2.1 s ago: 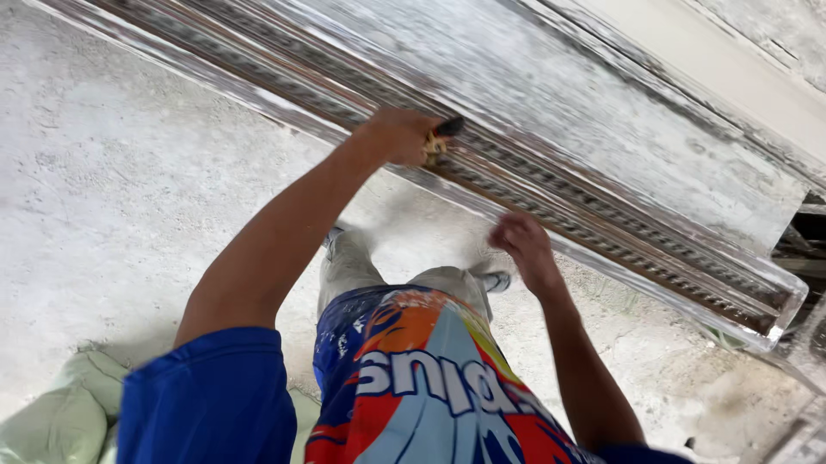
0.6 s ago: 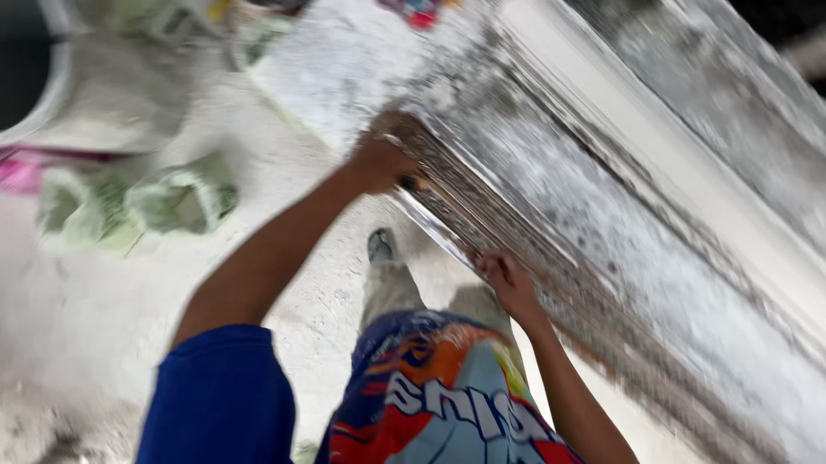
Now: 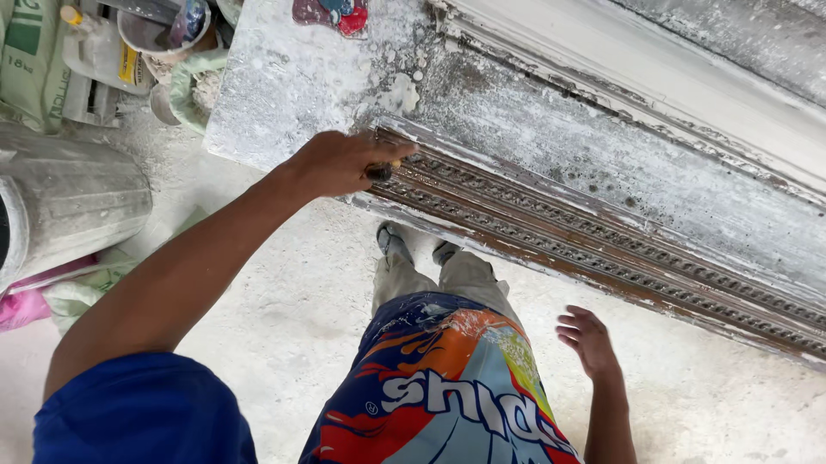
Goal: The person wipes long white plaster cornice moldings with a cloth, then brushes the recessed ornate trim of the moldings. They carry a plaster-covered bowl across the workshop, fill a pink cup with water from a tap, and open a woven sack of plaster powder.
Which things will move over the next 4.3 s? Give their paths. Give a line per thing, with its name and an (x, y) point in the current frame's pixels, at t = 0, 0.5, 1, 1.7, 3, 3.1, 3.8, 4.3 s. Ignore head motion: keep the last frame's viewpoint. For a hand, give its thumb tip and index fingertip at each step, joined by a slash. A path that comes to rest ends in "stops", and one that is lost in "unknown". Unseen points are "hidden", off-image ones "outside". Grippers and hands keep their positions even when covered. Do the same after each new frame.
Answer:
paintbrush with yellow ferrule: (385, 168) (446, 238) (639, 296) outside outside outside outside outside
left hand: (371, 175)/(398, 160) (445, 234)/(472, 227) (636, 301)/(664, 285) outside outside outside outside outside
right hand: (578, 308)/(565, 302) (640, 308)/(624, 301) (645, 345)/(632, 329) outside/(788, 451) outside outside outside outside/(822, 400)

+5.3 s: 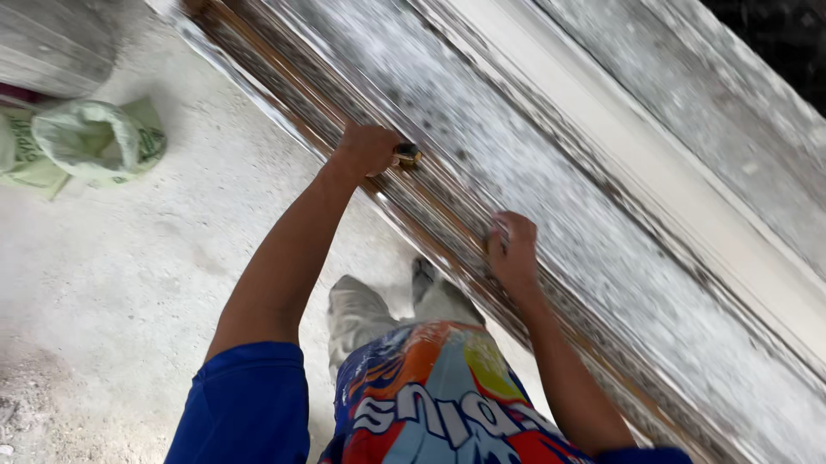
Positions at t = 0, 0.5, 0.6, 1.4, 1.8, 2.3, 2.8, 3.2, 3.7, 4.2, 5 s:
paintbrush with yellow ferrule: (405, 156) (264, 49) (266, 49) (372, 171) (490, 271) (623, 373) outside outside outside outside outside
left hand: (395, 161)/(395, 149) (258, 41)/(280, 25) (250, 38)/(278, 23) (375, 164)/(394, 158) (484, 262)/(514, 259) (613, 368)/(653, 374) outside outside outside outside outside
right hand: (495, 226)/(497, 214) (451, 196)/(460, 189) (442, 195)/(453, 190) (453, 289)/(452, 287) (477, 379)/(477, 372) outside outside outside outside outside outside

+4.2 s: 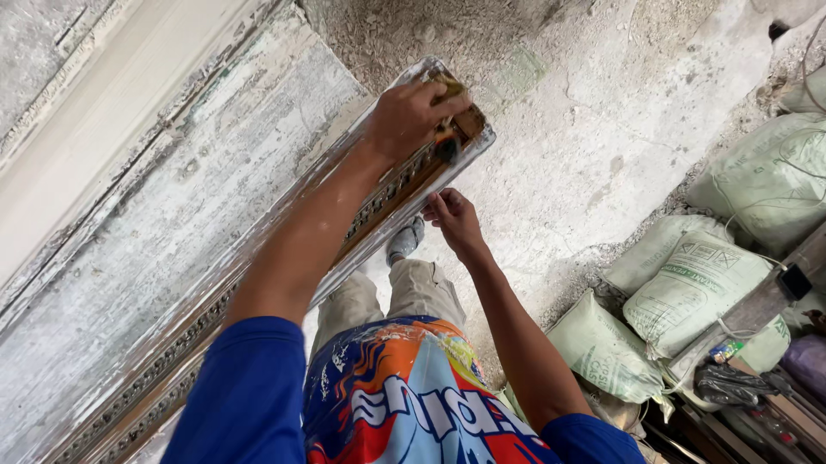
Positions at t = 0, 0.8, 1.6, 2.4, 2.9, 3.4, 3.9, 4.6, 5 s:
paintbrush with yellow ferrule: (447, 133) (326, 199) (172, 344) outside outside outside outside outside outside
left hand: (460, 117)/(482, 87) (337, 211)/(341, 185) (186, 359)/(190, 339) outside outside outside outside outside outside
right hand: (424, 182)/(420, 193) (432, 190)/(425, 200) (247, 387)/(251, 377) outside outside outside outside outside outside

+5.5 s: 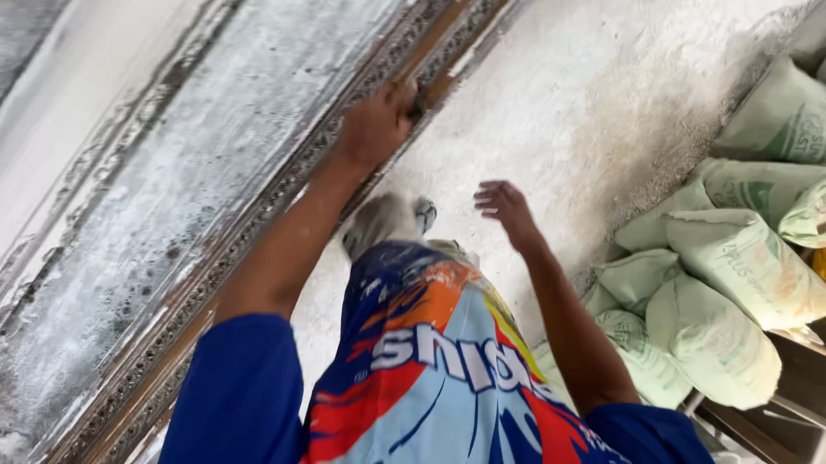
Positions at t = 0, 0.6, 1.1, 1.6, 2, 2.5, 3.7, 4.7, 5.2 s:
paintbrush with yellow ferrule: (413, 108) outside outside outside outside outside (310, 151) (73, 433) outside
left hand: (419, 109)/(429, 81) outside outside outside outside outside (321, 155)/(283, 145) (77, 433)/(60, 431) outside
right hand: (483, 173)/(471, 174) (659, 2)/(638, 10) outside outside outside outside (392, 171)/(398, 176) (146, 322)/(158, 314) (239, 328)/(248, 317)

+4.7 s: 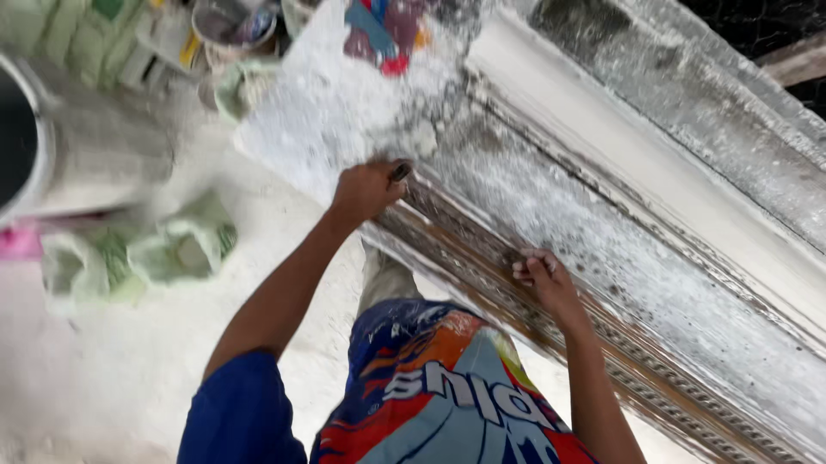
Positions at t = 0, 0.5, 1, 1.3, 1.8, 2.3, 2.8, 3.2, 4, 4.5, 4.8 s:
paintbrush with yellow ferrule: (399, 171) outside hidden hidden hidden hidden hidden hidden hidden hidden hidden
long ornate cornice mold: (568, 316) (568, 316) (568, 316) (518, 348) (528, 345) (581, 356) (552, 340) (565, 350) (570, 327) (568, 297) (568, 297)
left hand: (401, 177)/(399, 158) outside unknown
right hand: (531, 256)/(521, 251) (524, 332)/(518, 325) (542, 386)/(533, 377) (567, 372)/(543, 362) (602, 371)/(569, 373) (792, 447)/(817, 449) (763, 437)/(767, 448) (712, 417)/(717, 432) (748, 376)/(749, 373) (574, 274)/(553, 246) (500, 209)/(467, 174)

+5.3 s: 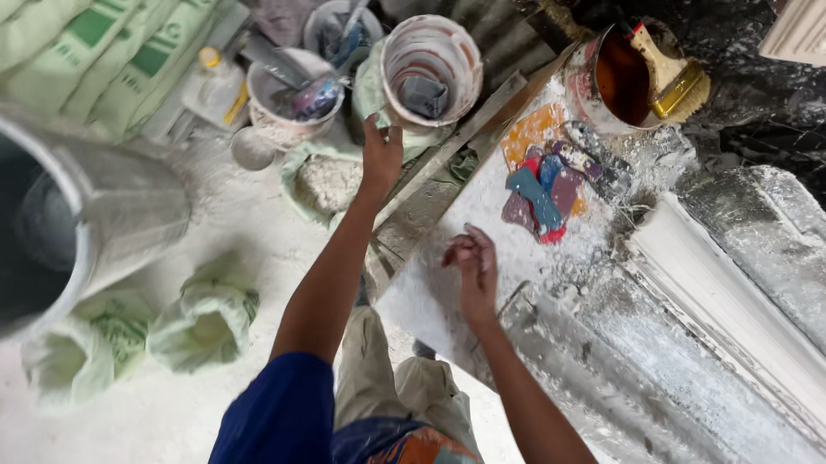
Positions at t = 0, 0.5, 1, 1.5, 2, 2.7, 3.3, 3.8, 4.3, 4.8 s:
plaster-covered bowl: (431, 71) (433, 65) (412, 88) (389, 161) (394, 148) (416, 149) outside outside outside outside
grey rectangular scraper: (422, 95) (422, 95) (422, 95) (358, 177) (380, 158) (585, 192) hidden hidden hidden hidden
left hand: (399, 119)/(378, 109) (418, 99)/(397, 105) (377, 141)/(370, 143) (324, 225)/(310, 236) (326, 218)/(316, 222) (336, 203)/(321, 202) (651, 427)/(650, 410) outside outside outside
right hand: (466, 254)/(465, 229) (463, 236)/(460, 223) (449, 157)/(454, 141) (383, 201)/(386, 192) (413, 185)/(408, 181) (576, 226)/(586, 222) outside outside outside outside

